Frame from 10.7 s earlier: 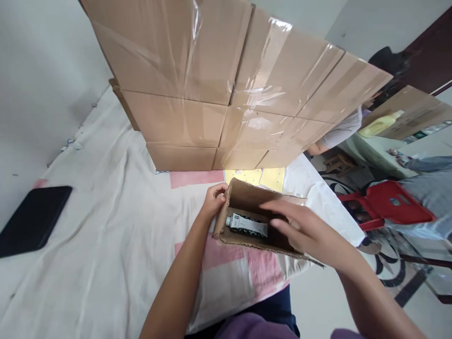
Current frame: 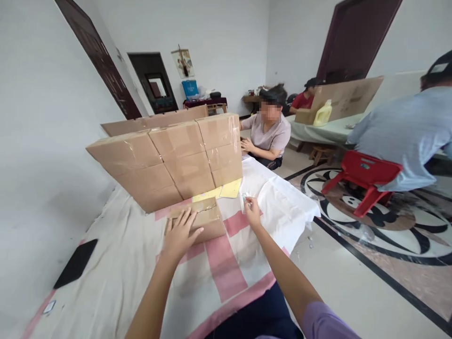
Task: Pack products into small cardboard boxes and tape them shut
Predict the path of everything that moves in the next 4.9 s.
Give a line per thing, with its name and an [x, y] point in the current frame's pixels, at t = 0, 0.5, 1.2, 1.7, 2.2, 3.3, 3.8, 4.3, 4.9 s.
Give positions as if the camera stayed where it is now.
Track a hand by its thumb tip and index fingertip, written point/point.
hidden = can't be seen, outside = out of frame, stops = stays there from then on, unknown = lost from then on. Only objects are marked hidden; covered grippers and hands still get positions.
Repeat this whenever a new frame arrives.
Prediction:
small cardboard box: [198, 222] [190, 220] [188, 220] [190, 219] [193, 218] [190, 221] stops
right hand: [246, 202]/[244, 198] [245, 203]/[247, 200] [246, 200]/[246, 207] [250, 199]/[249, 205] [251, 201]/[249, 207] [248, 206]/[248, 209] [253, 210]/[251, 215] [253, 210]/[251, 214] [254, 213]/[252, 216]

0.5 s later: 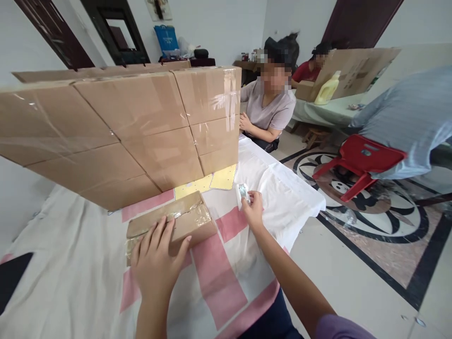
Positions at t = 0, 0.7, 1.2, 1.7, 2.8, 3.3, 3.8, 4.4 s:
right hand: [244, 199]/[247, 195] [246, 195]/[245, 203] [252, 195]/[249, 201] [252, 196]/[250, 204] [248, 202]/[247, 205] [254, 207]/[251, 213] [254, 207]/[251, 211] [256, 212]/[253, 215]

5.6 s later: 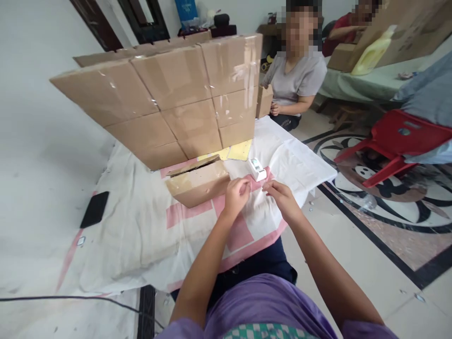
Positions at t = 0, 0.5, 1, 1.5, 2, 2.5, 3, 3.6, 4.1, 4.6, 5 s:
small cardboard box: [198, 182] [201, 177] [204, 180] [204, 187] [206, 188] [209, 188] stops
strip of clear tape: [257, 187] [203, 165] [212, 163] [203, 166] [205, 168] hidden hidden hidden hidden hidden hidden
left hand: [248, 186]/[252, 181] [188, 177]/[195, 173] [198, 167]/[199, 160] [201, 169]/[198, 168] [199, 163]/[202, 167] [199, 166]/[200, 171] [198, 165]/[201, 166] [197, 164]/[202, 167] [198, 163]/[202, 168] [198, 163]/[203, 167] [198, 163]/[201, 171]
right hand: [263, 186]/[263, 192] [204, 167]/[209, 174] [212, 162]/[216, 170] [201, 162]/[210, 170] [204, 165]/[210, 171] [210, 167]/[214, 171] [209, 169]/[208, 167] [216, 172]/[214, 175] [214, 171]/[212, 173] [216, 172]/[213, 173] [211, 171]/[211, 174]

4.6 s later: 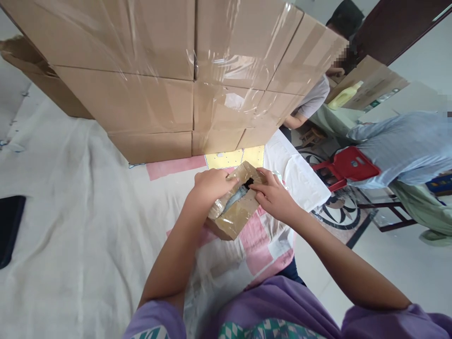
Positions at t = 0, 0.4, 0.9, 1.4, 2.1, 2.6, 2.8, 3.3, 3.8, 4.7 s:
small cardboard box: [236, 202] [234, 201] [234, 202] [236, 202] [238, 203] [243, 201] [239, 199] [244, 197] [243, 197] [245, 194]
left hand: [239, 178]/[234, 180] [238, 177]/[231, 184] [237, 178]/[228, 184] [238, 178]/[230, 186] [241, 179]/[232, 178] [244, 195]/[231, 172] [236, 194]/[214, 181] [237, 201]/[242, 189] [238, 201]/[244, 188] [254, 214]/[259, 200]
right hand: [258, 192]/[248, 189] [251, 190]/[245, 191] [242, 183]/[242, 188] [250, 179]/[253, 182] [263, 183]/[263, 190] [259, 185]/[255, 192] [253, 187]/[249, 193] [255, 188]/[250, 196] [255, 189]/[250, 191] [264, 196]/[262, 179]

